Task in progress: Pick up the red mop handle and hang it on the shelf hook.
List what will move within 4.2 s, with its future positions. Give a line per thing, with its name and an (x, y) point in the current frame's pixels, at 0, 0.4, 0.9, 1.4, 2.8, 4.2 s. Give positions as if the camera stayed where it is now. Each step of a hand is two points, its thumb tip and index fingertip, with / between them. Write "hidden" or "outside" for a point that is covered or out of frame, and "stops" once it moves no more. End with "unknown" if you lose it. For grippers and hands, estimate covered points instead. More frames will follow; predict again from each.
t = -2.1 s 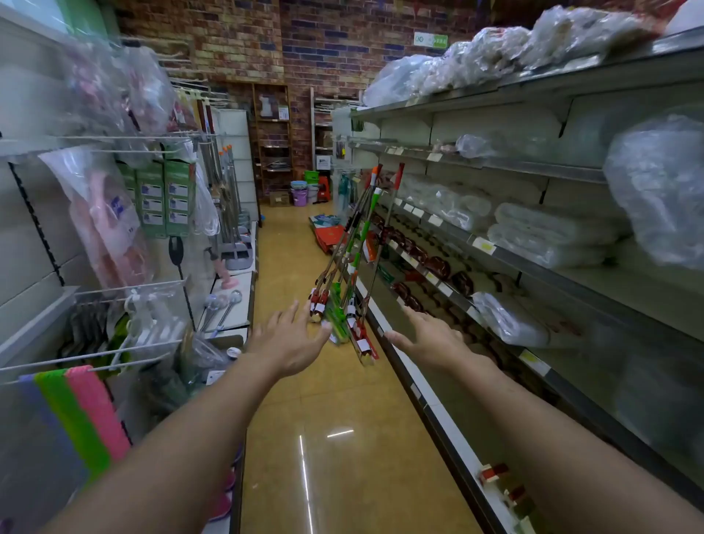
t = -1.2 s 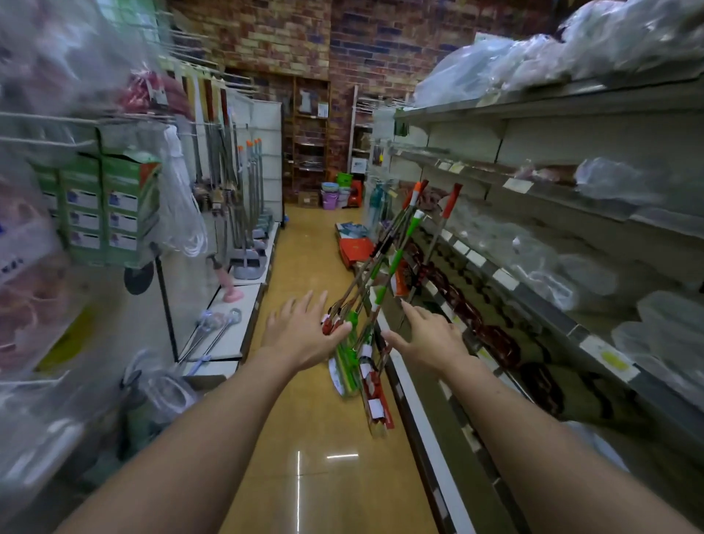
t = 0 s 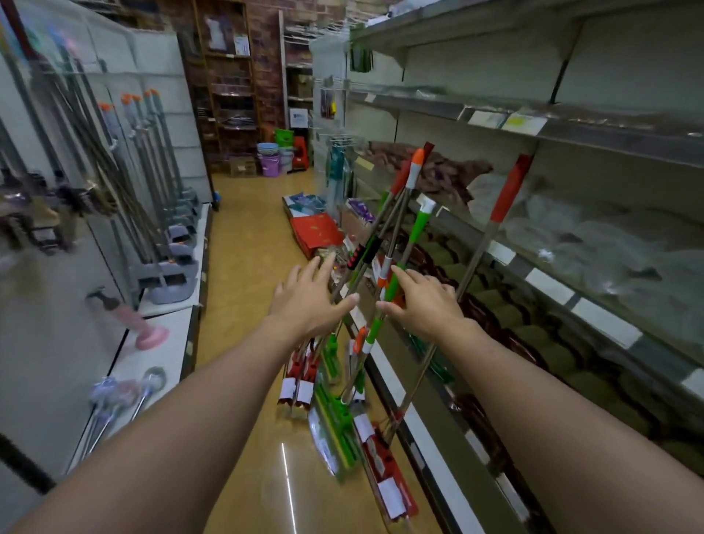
mop with red handle and red-black striped grip: (355, 257) (355, 257) (355, 257) (355, 257) (362, 270) (326, 252)
left hand: (359, 290)/(333, 246) (328, 254)/(313, 222) (305, 222)/(305, 201) (330, 211)/(334, 192) (376, 211)/(395, 198) (350, 183)/(352, 192)
right hand: (375, 298)/(393, 260) (339, 260)/(357, 234) (320, 226)/(341, 213) (349, 214)/(370, 205) (383, 182)/(402, 189) (352, 144)/(347, 158)

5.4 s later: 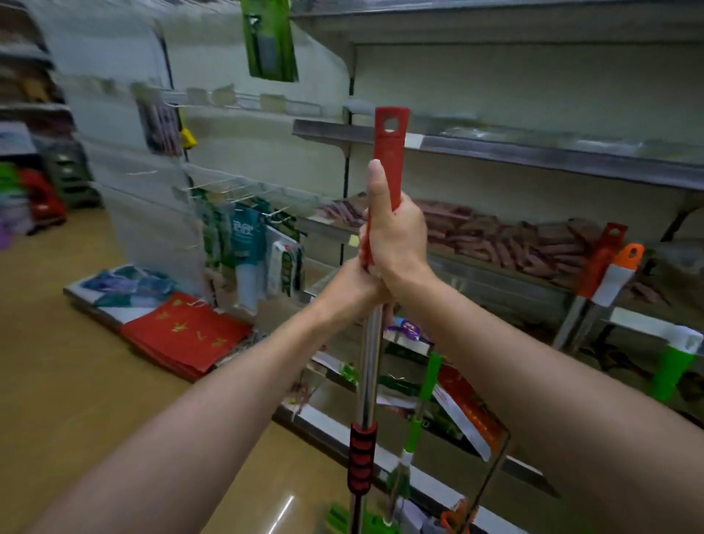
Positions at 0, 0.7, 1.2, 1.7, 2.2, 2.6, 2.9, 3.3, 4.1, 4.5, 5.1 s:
mop with red handle and red-black striped grip: (361, 458) (136, 312) (120, 236) (80, 201) (2, 174) outside outside outside outside (9, 112) (12, 96)
left hand: (414, 282)/(412, 276) (192, 212)/(178, 213) (151, 173)/(137, 170) (97, 149)/(93, 146) (46, 130)/(40, 126) (33, 127)/(26, 124) (32, 116)/(27, 113) (37, 111)/(30, 108) (40, 87)/(38, 76) (44, 73)/(33, 39) (42, 53)/(19, 12)
right hand: (370, 164)/(362, 205) (114, 93)/(122, 130) (82, 87)/(92, 112) (43, 71)/(51, 97) outside/(1, 80) outside outside outside/(6, 76) (13, 37)/(26, 56) (17, 22)/(33, 42) (8, 1)/(27, 19)

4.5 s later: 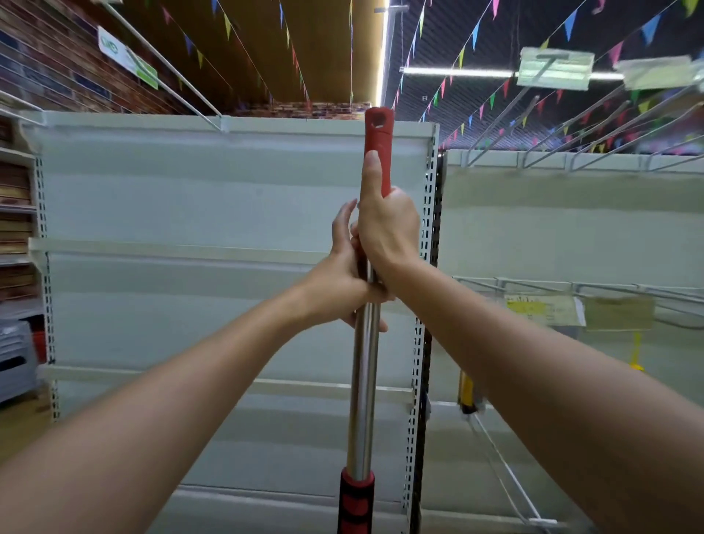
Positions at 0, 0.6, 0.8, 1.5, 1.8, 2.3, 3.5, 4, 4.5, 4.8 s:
mop with red handle and red-black striped grip: (355, 508) (362, 420) (361, 395) (373, 350) (379, 342) (375, 348) (367, 350) (367, 352) (369, 352) (367, 343)
left hand: (389, 289)/(360, 196) (403, 233)/(368, 123) (403, 225)/(365, 120) (406, 198)/(371, 109) (412, 196)/(377, 107) (408, 200)/(372, 111) (399, 202)/(365, 121) (396, 209)/(364, 129) (395, 214)/(361, 144) (395, 214)/(364, 146)
right hand: (372, 148)/(358, 203) (384, 92)/(370, 144) (381, 88)/(367, 140) (383, 81)/(373, 118) (390, 80)/(382, 108) (389, 84)/(380, 108) (380, 94)/(373, 119) (380, 105)/(377, 87) (367, 152)/(390, 95) (370, 154)/(390, 92)

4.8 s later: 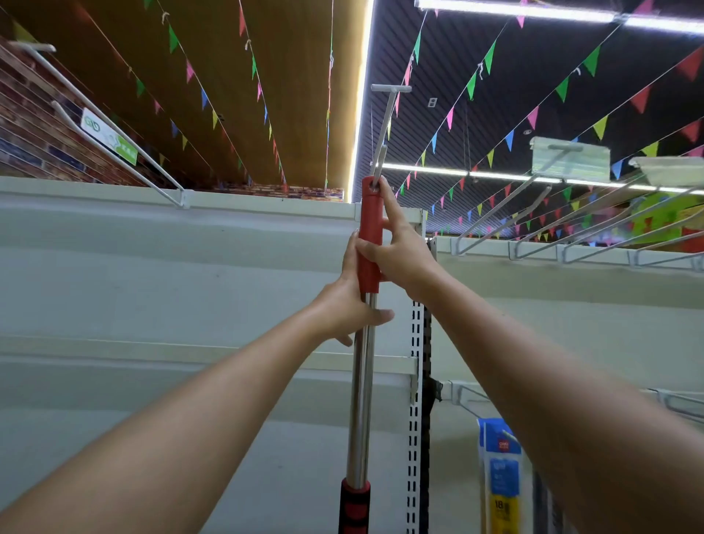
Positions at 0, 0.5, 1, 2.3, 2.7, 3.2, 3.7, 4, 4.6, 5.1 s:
mop with red handle and red-black striped grip: (354, 512) (351, 480) (352, 471) (351, 469) (352, 471) (350, 475) (344, 478) (346, 481) (347, 475) (348, 481)
left hand: (388, 311)/(350, 230) (364, 304)/(353, 239) (371, 324)/(350, 266) (365, 343)/(351, 288) (364, 344)/(350, 287) (358, 367)/(349, 304) (362, 405)/(340, 343) (363, 455)/(333, 381) (354, 482)/(345, 450) (334, 521)/(324, 458)
right hand: (358, 239)/(383, 172) (356, 274)/(369, 202) (356, 273)/(371, 222) (354, 291)/(370, 247) (355, 289)/(369, 247) (355, 317)/(369, 269) (347, 388)/(364, 338) (353, 423)/(362, 378) (343, 459)/(361, 401) (354, 515)/(369, 454)

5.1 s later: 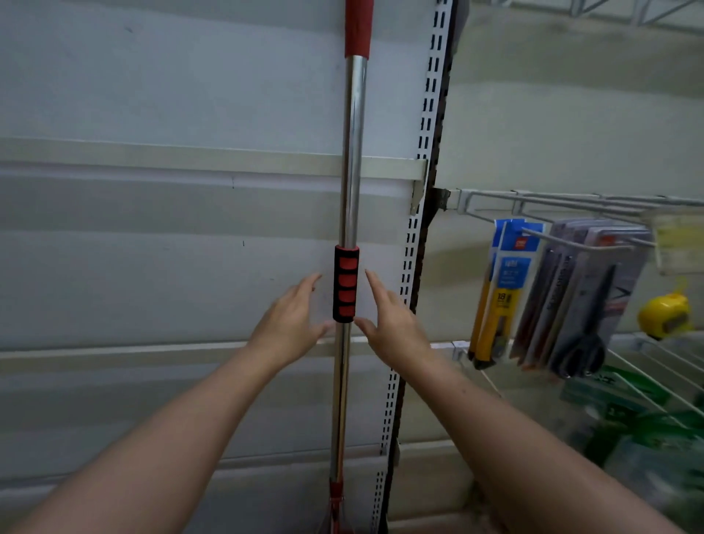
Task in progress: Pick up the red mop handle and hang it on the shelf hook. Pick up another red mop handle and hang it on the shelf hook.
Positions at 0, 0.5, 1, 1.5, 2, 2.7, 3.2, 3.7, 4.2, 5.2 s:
left hand: (335, 318)/(319, 267) (411, 455)/(390, 365) outside unknown
right hand: (354, 313)/(367, 262) (492, 436)/(519, 380) outside unknown

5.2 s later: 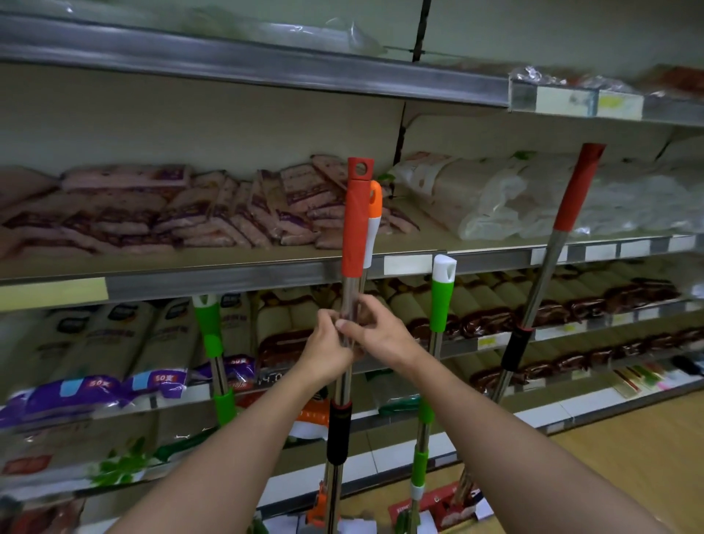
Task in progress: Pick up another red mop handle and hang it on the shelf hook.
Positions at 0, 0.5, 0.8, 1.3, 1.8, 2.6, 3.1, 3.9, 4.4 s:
mop with red handle and black grip: (339, 435) (341, 473) (343, 501) (336, 525) outside hidden hidden hidden hidden
left hand: (368, 344)/(342, 318) (375, 375)/(367, 379) (383, 375)/(375, 376) (373, 398)/(366, 391) (256, 439)/(264, 450) unknown
right hand: (335, 320)/(342, 298) (347, 271)/(336, 295) (357, 268)/(342, 283) (341, 284)/(326, 297) (139, 291)/(152, 316) unknown

